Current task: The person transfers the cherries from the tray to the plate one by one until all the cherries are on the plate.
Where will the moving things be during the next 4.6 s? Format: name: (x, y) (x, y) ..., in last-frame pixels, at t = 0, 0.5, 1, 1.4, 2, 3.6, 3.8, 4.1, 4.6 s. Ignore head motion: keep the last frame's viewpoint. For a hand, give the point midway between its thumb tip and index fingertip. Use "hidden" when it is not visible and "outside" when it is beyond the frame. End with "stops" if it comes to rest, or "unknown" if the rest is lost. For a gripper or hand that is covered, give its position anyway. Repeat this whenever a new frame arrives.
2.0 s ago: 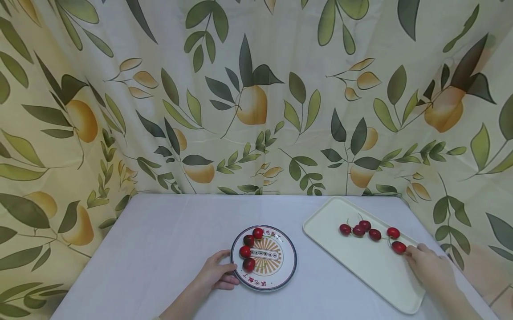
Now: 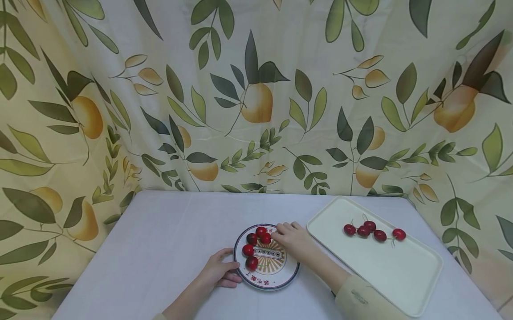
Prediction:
red cherry: (399, 235) (399, 235) (399, 235) (399, 235) (399, 235) hidden (397, 233) (397, 233) (397, 224)
right hand: (284, 239) (281, 244) (281, 246) (282, 240) (337, 217) unknown

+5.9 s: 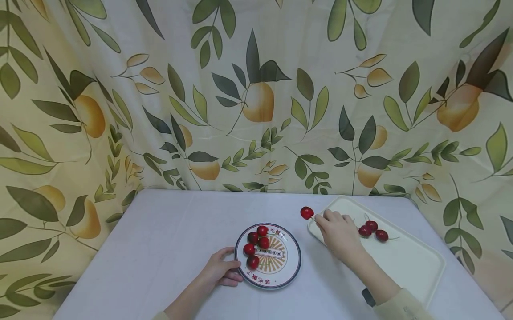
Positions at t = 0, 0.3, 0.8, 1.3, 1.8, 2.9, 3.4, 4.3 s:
red cherry: (307, 212) (287, 224) (268, 248) (263, 253) stops
right hand: (326, 225) (307, 235) (289, 252) (283, 255) (282, 257) (355, 223) (381, 233) (399, 239)

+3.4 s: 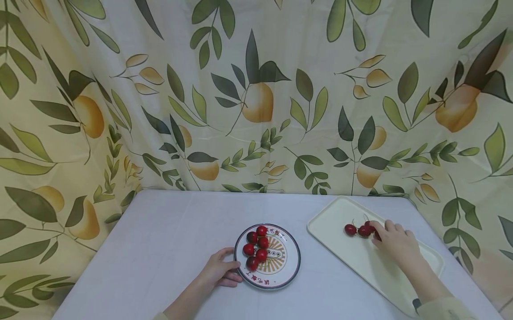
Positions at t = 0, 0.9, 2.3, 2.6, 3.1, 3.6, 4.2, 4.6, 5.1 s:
dark red cherry: (378, 236) (378, 236) (382, 230) (375, 219) (333, 215) (288, 232) (264, 258) (264, 266) (264, 270)
right hand: (380, 233) (398, 240) (401, 239) (395, 231) (355, 226) (311, 239) (288, 260) (286, 266) (286, 271)

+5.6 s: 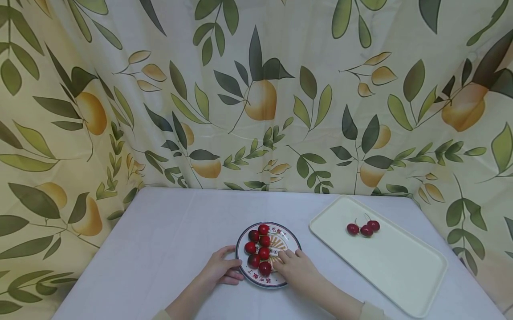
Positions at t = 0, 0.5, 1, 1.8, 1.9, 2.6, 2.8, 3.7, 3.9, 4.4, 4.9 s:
dark red cherry: (373, 226) (373, 226) (373, 226) (373, 226) (373, 226) (372, 222) (371, 218) (311, 213) (297, 220) (280, 232) (277, 237)
right hand: (288, 269) (313, 232) (368, 215) (390, 225) (392, 226) (391, 227) (389, 224) (331, 218) (317, 224) (299, 234) (296, 237)

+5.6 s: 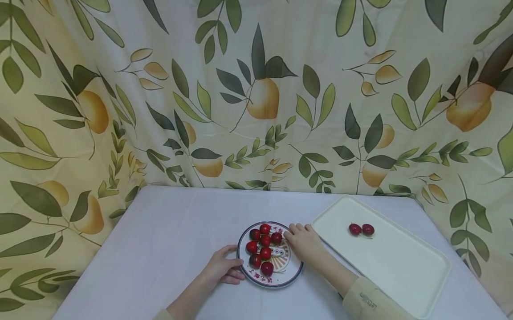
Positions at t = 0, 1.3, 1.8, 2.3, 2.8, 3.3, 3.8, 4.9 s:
dark red cherry: (355, 229) (355, 229) (355, 229) (355, 229) (354, 229) (339, 214) (303, 220) (277, 246)
right hand: (296, 239) (365, 228) (373, 235) (373, 236) (371, 235) (358, 221) (326, 227) (297, 247)

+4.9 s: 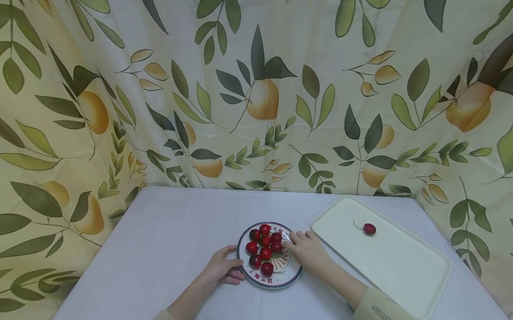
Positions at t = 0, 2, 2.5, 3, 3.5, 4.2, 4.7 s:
dark red cherry: (370, 229) (362, 230) (368, 231) (370, 231) (369, 232) (358, 215) (324, 207)
right hand: (297, 247) (367, 225) (383, 228) (387, 233) (389, 234) (380, 220) (346, 210)

